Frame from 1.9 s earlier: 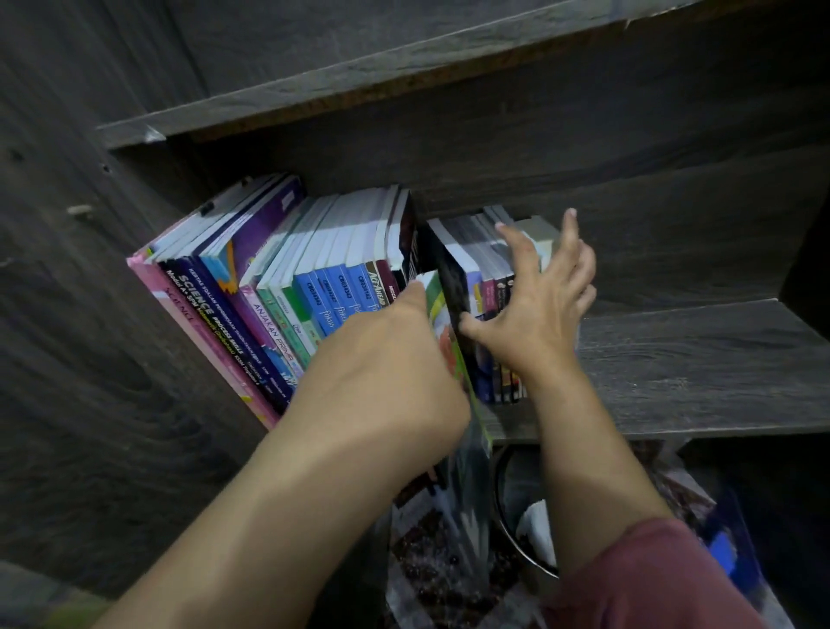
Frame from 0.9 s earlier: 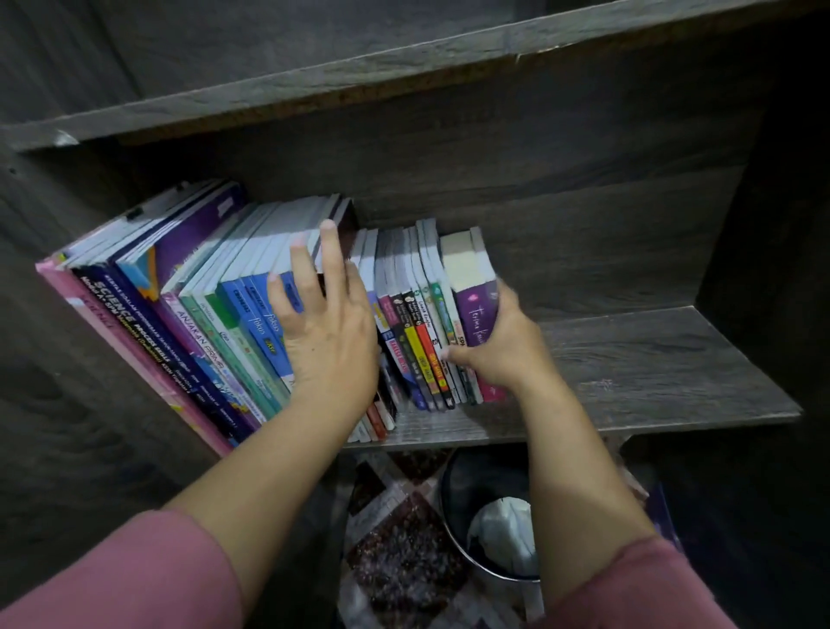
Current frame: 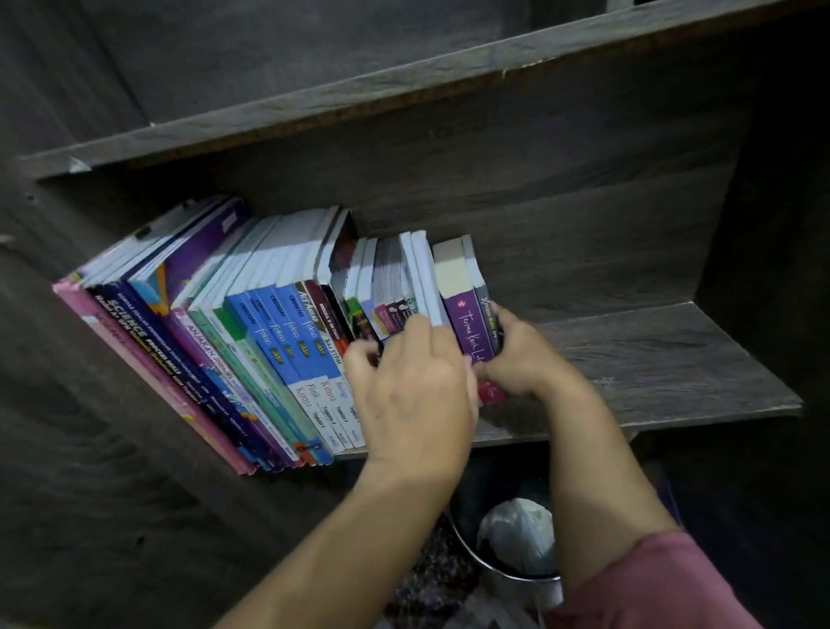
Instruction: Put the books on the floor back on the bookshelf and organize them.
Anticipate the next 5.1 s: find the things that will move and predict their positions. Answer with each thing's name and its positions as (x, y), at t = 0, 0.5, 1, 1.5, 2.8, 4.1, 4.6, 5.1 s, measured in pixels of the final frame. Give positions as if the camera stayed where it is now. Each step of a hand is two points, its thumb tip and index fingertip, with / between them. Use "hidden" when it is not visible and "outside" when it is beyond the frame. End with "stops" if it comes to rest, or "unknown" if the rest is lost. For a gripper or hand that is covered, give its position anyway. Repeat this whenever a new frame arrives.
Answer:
thin white book with yellow stripes: (423, 279) (422, 268) (367, 413) (339, 450) (406, 344) (371, 320) stops
left hand: (456, 363)/(442, 356) (463, 334)/(389, 249) (360, 353)/(366, 243) (338, 395)/(338, 285) (433, 372)/(382, 280) (438, 355)/(363, 267) (390, 350)/(302, 311) (364, 353)/(276, 313)
right hand: (467, 374)/(486, 301) (451, 349)/(478, 309) (386, 327)/(446, 257) (368, 302)/(441, 233) (440, 339)/(512, 223) (457, 390)/(481, 322) (421, 386)/(477, 297) (399, 366)/(474, 304)

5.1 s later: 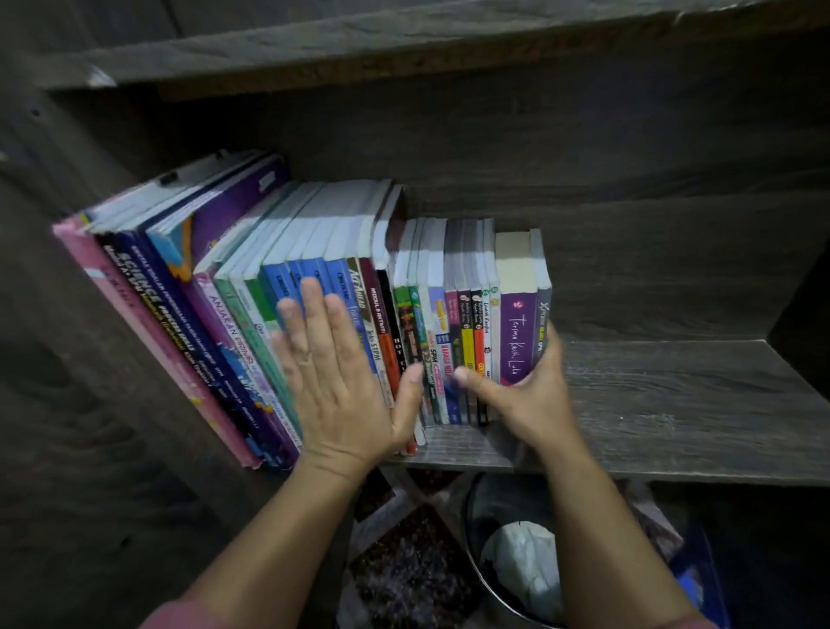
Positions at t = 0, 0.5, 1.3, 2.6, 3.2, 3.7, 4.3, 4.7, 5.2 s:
blue metal bookend: (696, 577) hidden hidden (686, 601) outside (829, 456) (665, 389) (655, 388) (630, 357)
thin dark gray book: (543, 305) (543, 305) (543, 305) (543, 305) (543, 305) (543, 305) (574, 325) (603, 337) (588, 327)
left hand: (412, 355)/(324, 295) (328, 342)/(212, 276) (445, 361)/(386, 288) (679, 467)/(674, 428) (664, 464)/(657, 422) (599, 272)/(572, 218) (601, 272)/(469, 246) (571, 271)/(466, 240) (640, 263)/(475, 244)
right hand: (446, 373)/(532, 311) (418, 311)/(539, 246) (519, 319)/(541, 262) (714, 588)/(706, 579) outside outside (688, 364)/(705, 263) (657, 354)/(660, 313) (643, 333)/(636, 287)

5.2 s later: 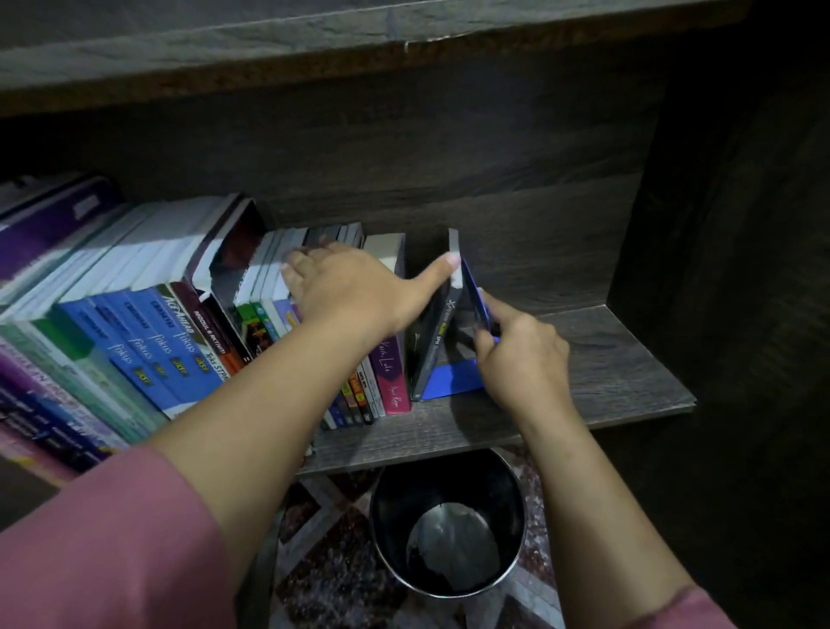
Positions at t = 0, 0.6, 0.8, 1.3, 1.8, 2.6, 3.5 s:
blue metal bookend: (476, 340) (493, 352) (492, 351) (491, 345) (420, 320) (430, 346) (420, 349)
thin dark gray book: (438, 318) (451, 320) (449, 323) (418, 317) (401, 301) (407, 317) (407, 317)
left hand: (458, 257)/(326, 252) (496, 258)/(347, 231) (484, 282)/(361, 231) (435, 284)/(345, 254) (396, 259)/(368, 258) (331, 363)/(339, 255) (331, 377)/(318, 270)
right hand: (480, 318)/(473, 276) (486, 338)/(480, 293) (482, 343)/(483, 298) (491, 329)/(487, 287) (421, 339)/(419, 299) (437, 392)/(434, 339) (409, 401)/(420, 347)

